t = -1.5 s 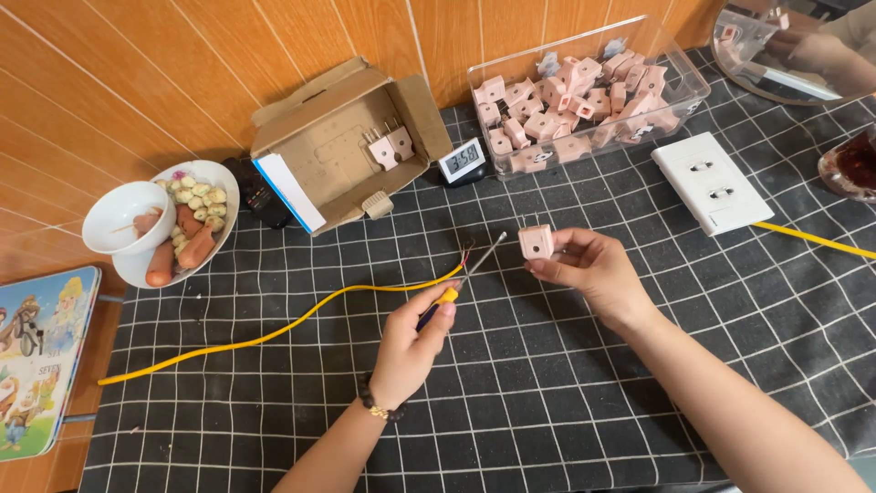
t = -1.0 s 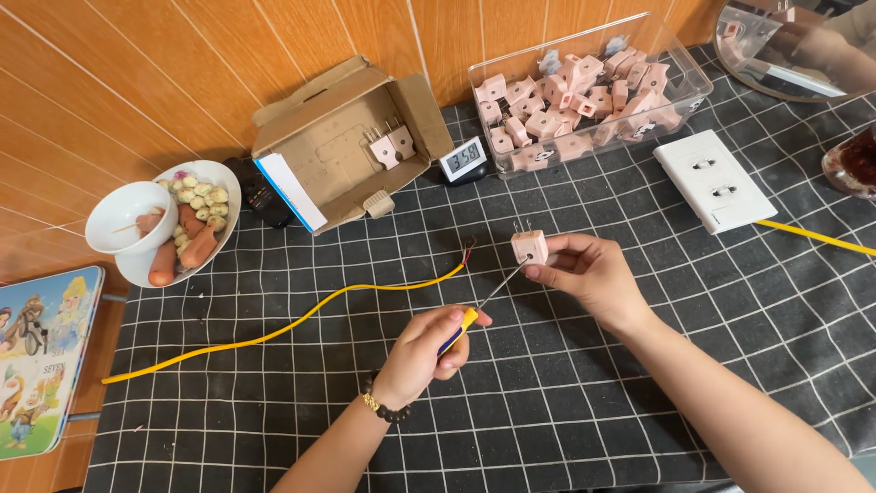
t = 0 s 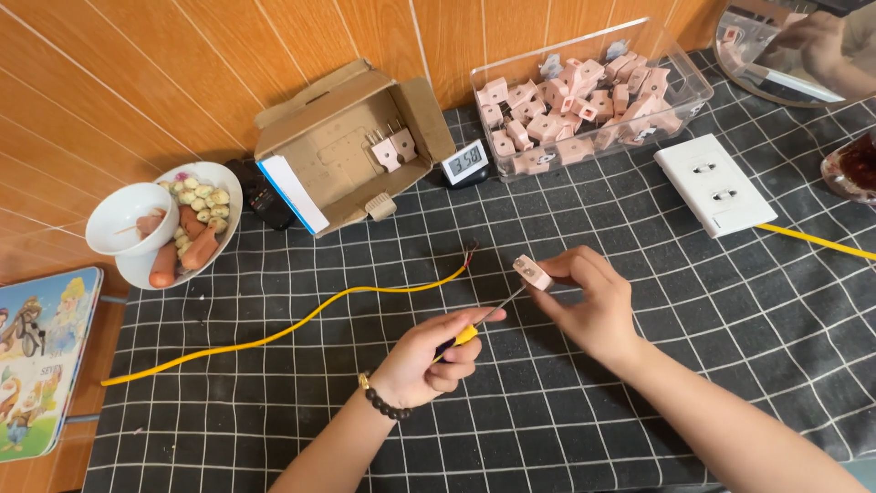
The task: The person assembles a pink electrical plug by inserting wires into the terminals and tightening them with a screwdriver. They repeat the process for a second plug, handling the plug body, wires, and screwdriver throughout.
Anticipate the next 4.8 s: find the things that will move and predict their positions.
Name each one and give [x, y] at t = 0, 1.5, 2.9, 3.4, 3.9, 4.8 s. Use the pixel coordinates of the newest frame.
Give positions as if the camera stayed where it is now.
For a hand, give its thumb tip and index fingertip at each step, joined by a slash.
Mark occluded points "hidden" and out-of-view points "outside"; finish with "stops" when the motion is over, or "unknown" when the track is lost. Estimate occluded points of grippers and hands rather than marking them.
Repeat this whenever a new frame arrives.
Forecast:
pink two-pin plug: [532, 273] [531, 252] [540, 247] [519, 273] [519, 271] [525, 278]
yellow and blue screwdriver: [461, 337] [461, 333] [443, 300] [441, 319] stops
left hand: [466, 316]/[502, 313] [465, 322]/[497, 338] [456, 313]/[466, 293] [149, 225]/[154, 216] [111, 225]/[89, 239] [117, 229]/[96, 235]
right hand: [527, 283]/[543, 275] [526, 280]/[523, 250] [529, 265]/[551, 248] [514, 289]/[523, 273] [515, 287]/[525, 275] [520, 294]/[530, 280]

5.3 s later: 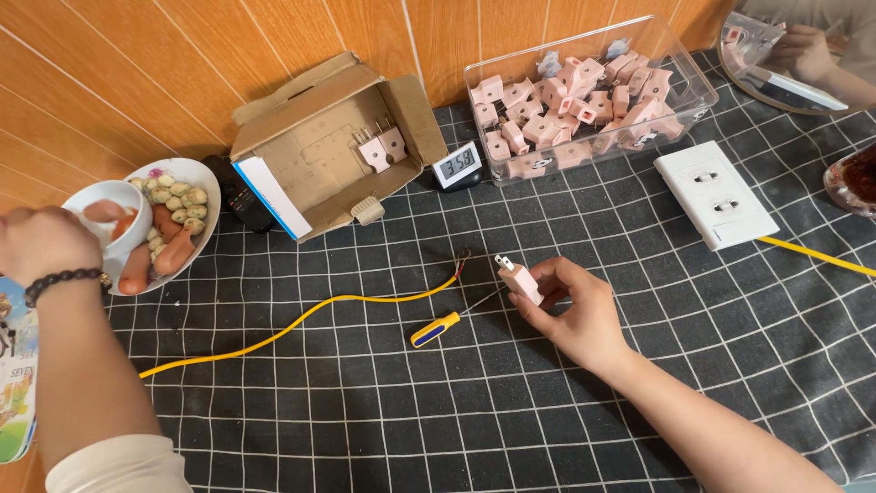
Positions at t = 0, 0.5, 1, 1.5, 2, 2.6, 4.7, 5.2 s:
sausage piece on a toothpick: [104, 212] [59, 212] [80, 232] [101, 236] [103, 237] [55, 224] hidden hidden
left hand: [72, 222]/[68, 223] [23, 217]/[23, 237] [50, 227]/[54, 236] [124, 230]/[77, 228] [108, 235]/[83, 237] [25, 232]/[29, 242] unknown

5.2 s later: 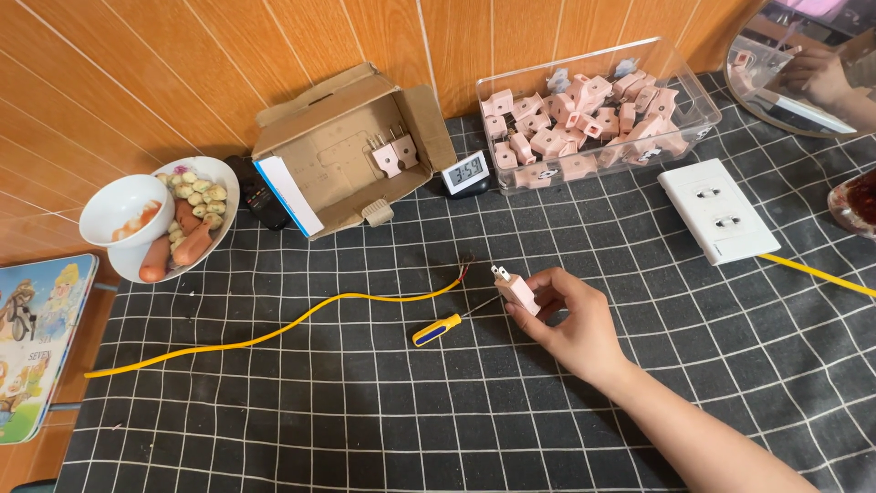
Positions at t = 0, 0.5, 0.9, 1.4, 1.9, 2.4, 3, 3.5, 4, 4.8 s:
pink two-pin plug: [516, 293] [519, 290] [513, 290] [513, 292] [503, 310] [459, 272] [369, 171] [378, 174] stops
pink two-pin plug: [498, 104] [498, 104] [498, 104] [498, 104] [498, 104] [498, 104] [498, 104] [498, 104] [515, 100] [543, 94]
right hand: [512, 313]/[527, 291] [514, 310]/[527, 292] [511, 310]/[524, 292] [509, 310]/[522, 292] [498, 331]/[502, 305] [500, 340]/[499, 290] [509, 324]/[504, 310] [513, 324]/[507, 316] [518, 320]/[511, 314] [524, 309]/[518, 296]

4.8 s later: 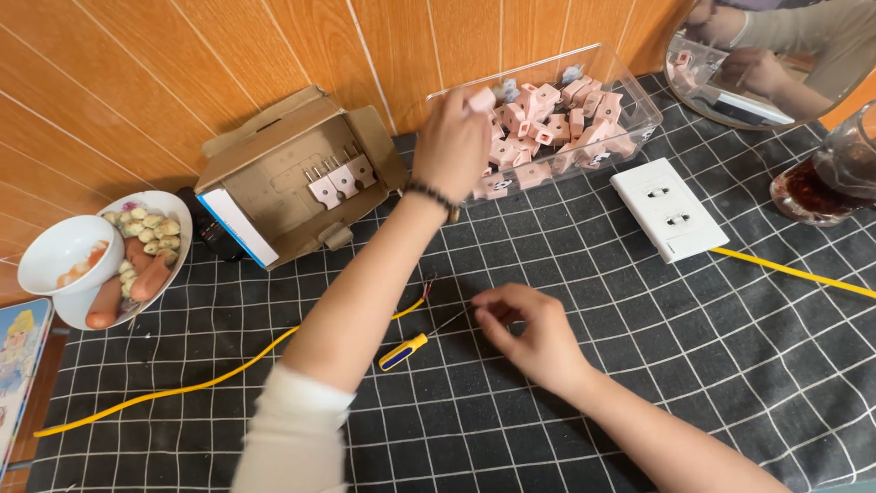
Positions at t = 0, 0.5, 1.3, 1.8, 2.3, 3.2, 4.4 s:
pink two-pin plug: [480, 101] [474, 295] [489, 296] [494, 282] [515, 273] [509, 280] [506, 284]
yellow and blue screwdriver: [404, 352] [404, 352] [402, 318] [400, 310] [414, 331] [410, 330] [417, 334]
left hand: [481, 121]/[479, 120] [487, 336]/[481, 310] [394, 332]/[406, 296] [407, 311]/[402, 288] [424, 338]/[421, 317] [417, 336]/[420, 320] [420, 341]/[423, 324]
right hand: [480, 315]/[474, 303] [488, 294]/[472, 279] [493, 287]/[488, 281] [505, 285]/[494, 279] [531, 279]/[519, 273] [526, 284]/[516, 280] [522, 298]/[511, 285]

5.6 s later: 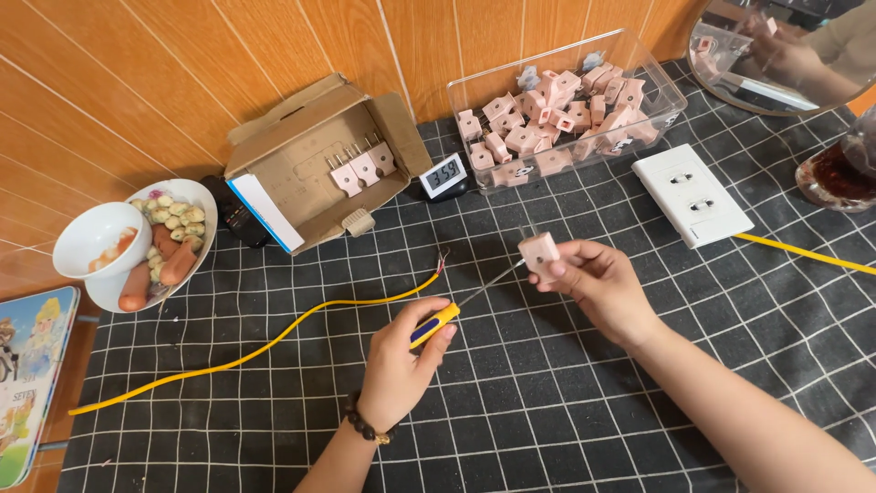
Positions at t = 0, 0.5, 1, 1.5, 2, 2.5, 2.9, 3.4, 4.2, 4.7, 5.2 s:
pink two-pin plug: [541, 255] [545, 259] [550, 260] [539, 260] [539, 262] [531, 270] [544, 274] [541, 271] [541, 269] [536, 265] [531, 267]
yellow and blue screwdriver: [437, 323] [446, 327] [442, 329] [440, 327] [443, 333] [460, 329] [470, 327] [451, 324] [456, 324] [450, 315] [446, 311]
left hand: [451, 331]/[448, 306] [455, 335]/[448, 309] [452, 336]/[448, 312] [449, 333]/[445, 308] [454, 339]/[448, 316] [459, 335]/[462, 317] [465, 335]/[477, 319] [454, 327]/[465, 315] [462, 322]/[468, 301] [460, 320]/[462, 297] [450, 312]/[455, 295]
right hand: [552, 270]/[542, 257] [556, 281]/[541, 252] [559, 262]/[544, 254] [549, 282]/[534, 246] [544, 286]/[531, 261] [535, 295]/[535, 274] [542, 293]/[547, 274] [536, 290]/[547, 277] [537, 289]/[547, 276] [534, 287]/[538, 266] [533, 287]/[543, 265]

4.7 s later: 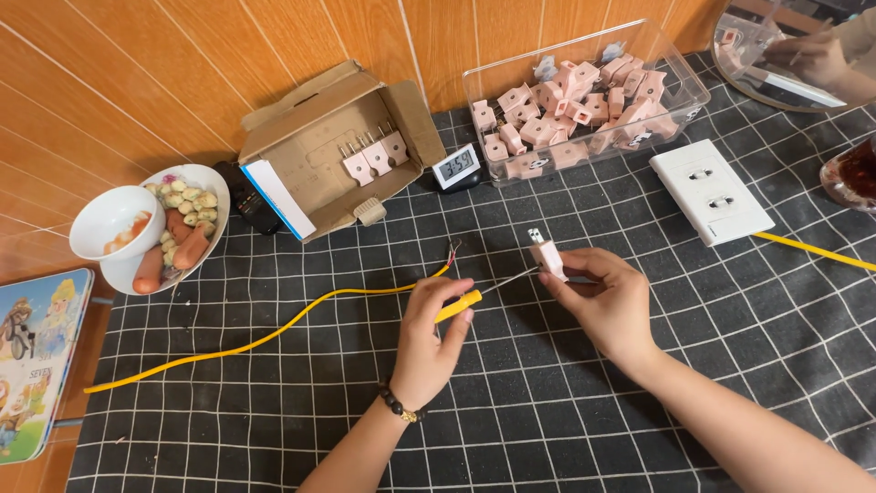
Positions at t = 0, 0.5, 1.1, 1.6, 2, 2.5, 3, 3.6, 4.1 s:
left hand: [469, 310]/[471, 288] [459, 302]/[464, 286] [449, 296]/[461, 292] [470, 306]/[467, 283] [465, 307]/[461, 282] [449, 300]/[456, 287] [443, 297]/[460, 297] [464, 309]/[463, 284] [457, 303]/[464, 294]
right hand: [545, 279]/[549, 259] [543, 280]/[555, 258] [540, 283]/[550, 263] [539, 284]/[551, 264] [536, 286]/[547, 267] [532, 291]/[545, 270] [533, 291]/[546, 270] [534, 287]/[545, 264] [532, 294]/[532, 253]

